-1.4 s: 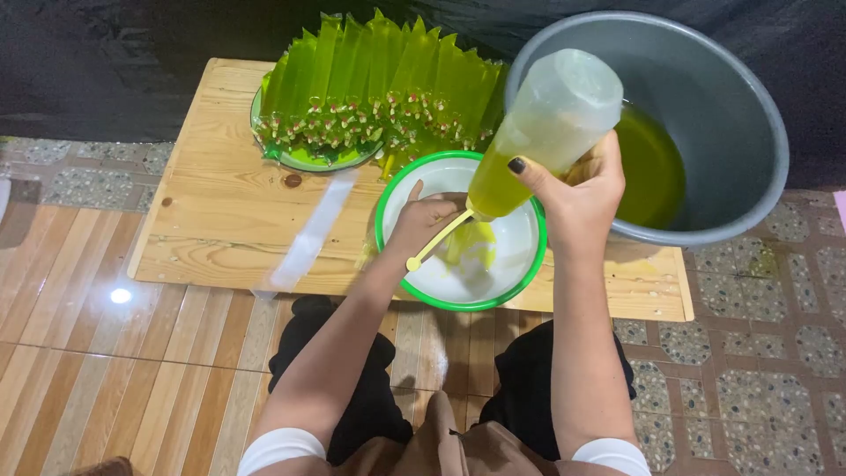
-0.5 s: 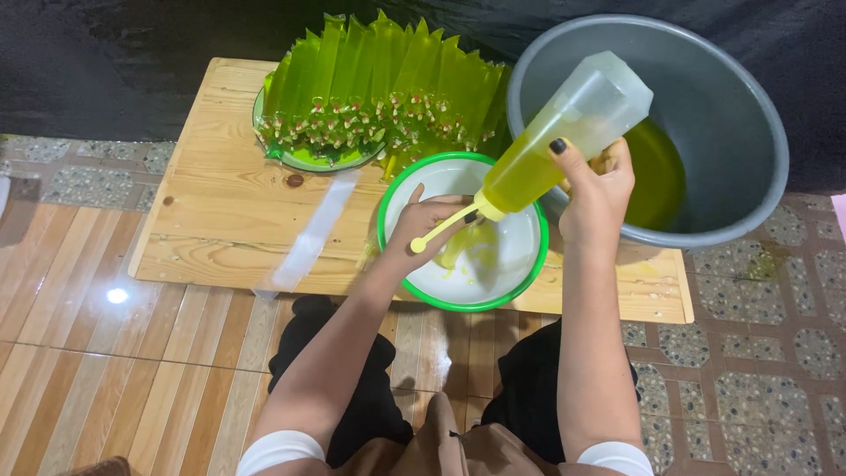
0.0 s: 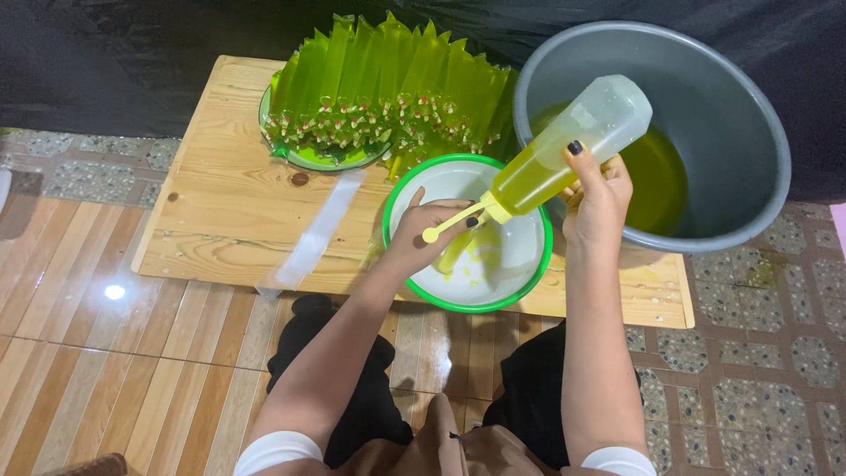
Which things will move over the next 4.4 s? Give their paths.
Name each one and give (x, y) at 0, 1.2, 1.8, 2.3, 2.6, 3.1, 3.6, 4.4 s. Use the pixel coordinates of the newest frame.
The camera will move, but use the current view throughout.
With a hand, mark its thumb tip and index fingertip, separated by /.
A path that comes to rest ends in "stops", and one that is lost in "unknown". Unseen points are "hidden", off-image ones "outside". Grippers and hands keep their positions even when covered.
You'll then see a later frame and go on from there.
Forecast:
clear squeeze bottle with yellow cap: (566, 149) (489, 218) (492, 206) (496, 193) stops
plastic sleeve of yellow-green liquid: (455, 250) (435, 232) (438, 227) (456, 230) (460, 230) (467, 230) (464, 231) (471, 241)
left hand: (472, 221)/(475, 217) (444, 200)/(448, 198) (446, 194)/(456, 194) (451, 200)/(464, 192) (455, 202)/(468, 189) (453, 230)/(468, 188) (470, 231)/(475, 219) (466, 211)/(475, 212)
right hand: (578, 143)/(589, 147) (506, 202)/(487, 210) (508, 221)/(462, 227) (462, 219)/(475, 199) (470, 212)/(479, 196) (489, 210)/(486, 199) (474, 219)/(480, 211) (452, 247)/(476, 220)

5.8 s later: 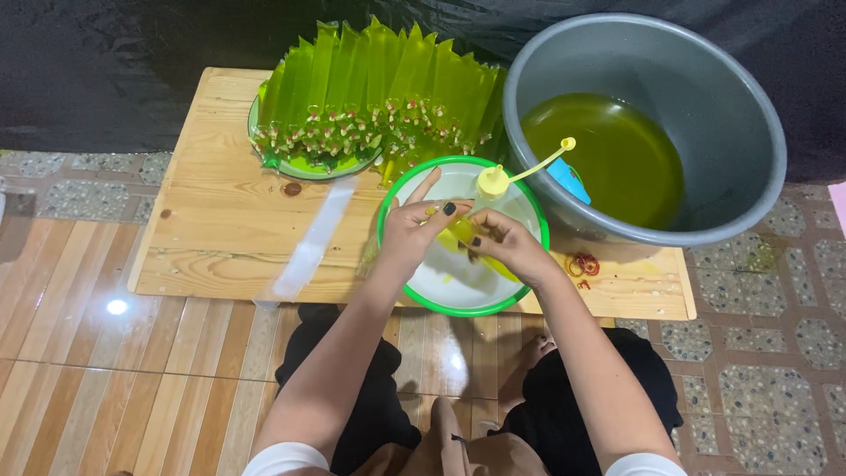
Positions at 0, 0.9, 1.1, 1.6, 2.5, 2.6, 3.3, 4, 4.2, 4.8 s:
plastic sleeve of yellow-green liquid: (476, 249) (472, 245) (471, 243) (475, 252) (447, 248) (445, 248) (444, 249) (449, 252) stops
red rubber band: hidden hidden hidden hidden hidden hidden hidden (551, 263) (508, 248) (481, 233)
left hand: (453, 199)/(466, 207) (450, 201)/(465, 208) (452, 200)/(465, 207) (455, 204)/(468, 214) (454, 212)/(461, 211) (453, 210)/(462, 210) (451, 212)/(460, 211) (463, 220)/(469, 217) (469, 228)/(478, 221) (463, 229)/(473, 219)
right hand: (467, 242)/(465, 228) (472, 229)/(460, 223) (465, 242)/(457, 216) (467, 219)/(447, 217) (584, 269)/(585, 273) (578, 268)/(576, 267) (558, 267)/(564, 269) (559, 266)/(561, 245) (521, 244)/(529, 221) (490, 228)/(490, 204)

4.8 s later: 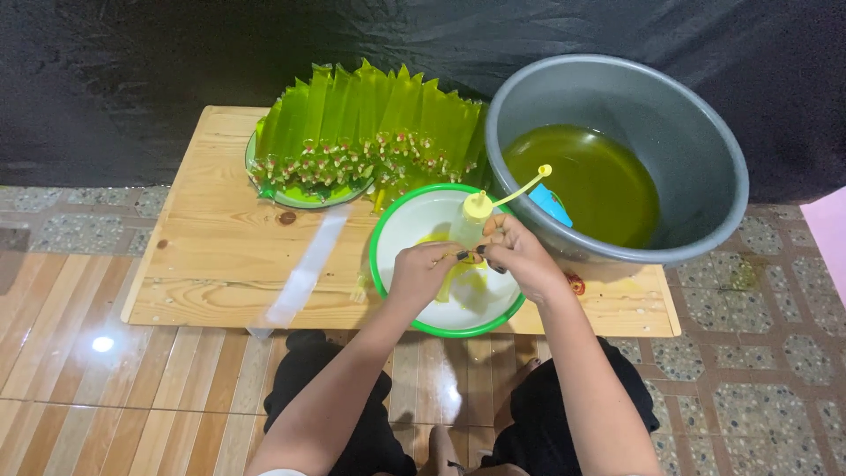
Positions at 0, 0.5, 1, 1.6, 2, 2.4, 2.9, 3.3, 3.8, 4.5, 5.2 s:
plastic sleeve of yellow-green liquid: (448, 278) (450, 269) (443, 271) (450, 278) (454, 281) (456, 282) (458, 280) (453, 285) (445, 264) (446, 270) (423, 248)
red rubber band: (473, 258) (466, 254) hidden hidden hidden hidden hidden hidden hidden (464, 251) (469, 225)
left hand: (456, 254)/(465, 245) (447, 246)/(453, 258) (439, 240)/(447, 248) (447, 232)/(453, 221) (455, 254)/(461, 249) (452, 259)/(452, 259) (443, 260)/(446, 257) (452, 280)/(463, 268) (468, 268)/(452, 228) (443, 254)/(450, 250) (428, 211)/(422, 217)
right hand: (482, 252)/(481, 229) (472, 248)/(468, 251) (460, 246)/(455, 244) (450, 257)/(453, 248) (459, 263)/(462, 256) (465, 265)/(464, 258) (462, 263)/(464, 255) (470, 256)/(470, 251) (468, 256)/(465, 244) (476, 249)/(480, 250) (528, 246)/(520, 240)

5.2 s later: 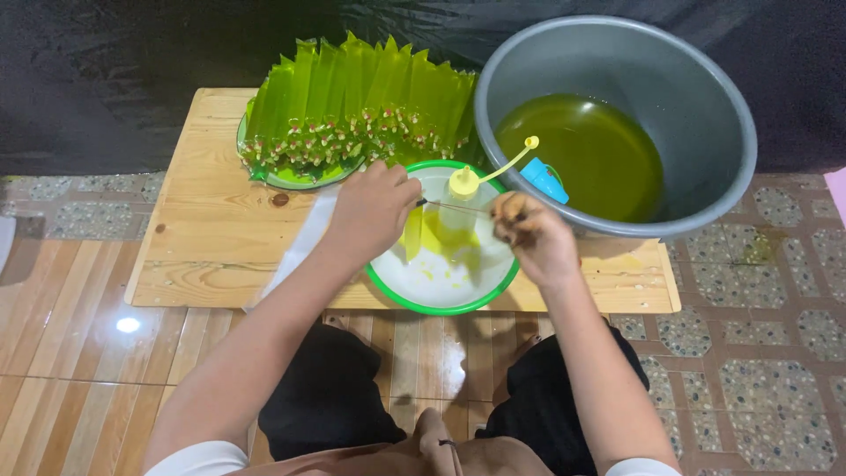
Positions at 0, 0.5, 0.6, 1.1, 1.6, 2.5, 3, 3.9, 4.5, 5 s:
plastic sleeve of yellow-green liquid: (412, 231) (431, 220) (441, 223) (421, 257) (447, 227) (414, 249) (432, 242) (437, 259) (430, 262) (424, 253)
red rubber band: (459, 208) (451, 210) (450, 210) (441, 213) (434, 222) (423, 234) hidden hidden hidden hidden
left hand: (417, 193)/(411, 200) (441, 165)/(426, 182) (447, 172)/(430, 195) (423, 205)/(409, 215) (420, 192)/(413, 213) (414, 205)/(405, 219) (425, 218)/(414, 229) (425, 234)/(431, 235) (430, 241)/(437, 230) (426, 233)/(429, 234)
right hand: (520, 228)/(512, 222) (400, 292)/(405, 245) (387, 286)/(395, 259) (462, 219)/(458, 216) (388, 274)/(394, 250) (431, 256)/(430, 259) (449, 253)/(461, 235) (442, 243)/(485, 181) (438, 256)/(478, 181) (436, 254)/(446, 198)

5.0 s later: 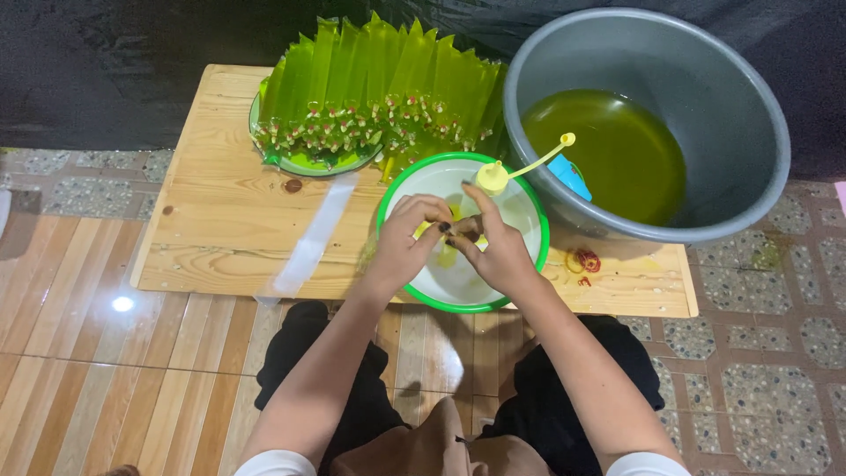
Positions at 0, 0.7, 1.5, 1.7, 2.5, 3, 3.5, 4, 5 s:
left hand: (448, 222)/(451, 222) (444, 253)/(458, 238) (467, 255)/(462, 224) (462, 245)/(459, 232) (443, 211)/(448, 213) (452, 217)/(461, 216) (466, 231)/(470, 233) (450, 241)/(454, 250) (479, 252)/(470, 226)
right hand: (455, 243)/(468, 185) (474, 231)/(473, 217) (466, 230)/(452, 237) (470, 227)/(460, 231) (467, 258)/(475, 234) (476, 222)/(511, 173) (467, 248)/(489, 176) (470, 230)/(474, 222) (477, 230)/(463, 240)

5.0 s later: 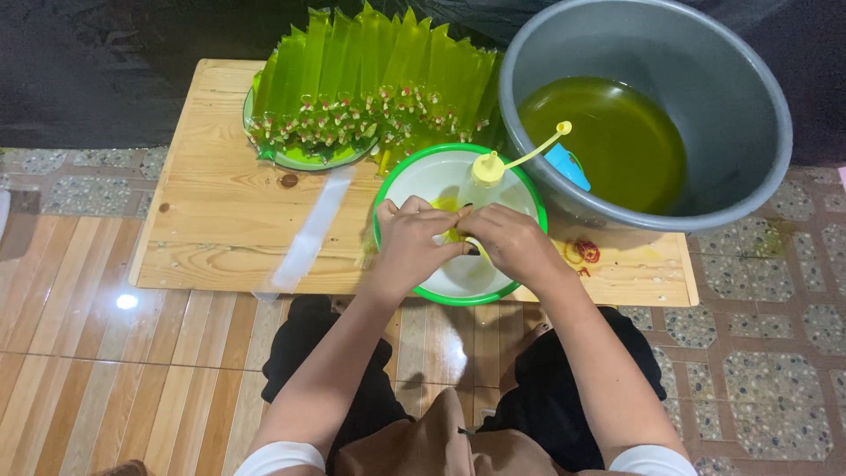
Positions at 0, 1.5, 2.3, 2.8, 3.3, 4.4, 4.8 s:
plastic sleeve of yellow-green liquid: (451, 230) (453, 231) (450, 246) (448, 250) (447, 225) (458, 235) (457, 236)
left hand: (475, 244)/(465, 217) (453, 215)/(458, 213) (450, 233)/(452, 229) (458, 224)/(460, 209) (470, 228)/(462, 205) (446, 219)/(448, 211) (445, 220)/(454, 207)
right hand: (472, 221)/(458, 232) (460, 230)/(507, 159) (472, 222)/(474, 211) (472, 220)/(476, 213) (470, 224)/(471, 214) (466, 220)/(462, 218) (460, 227)/(462, 215)

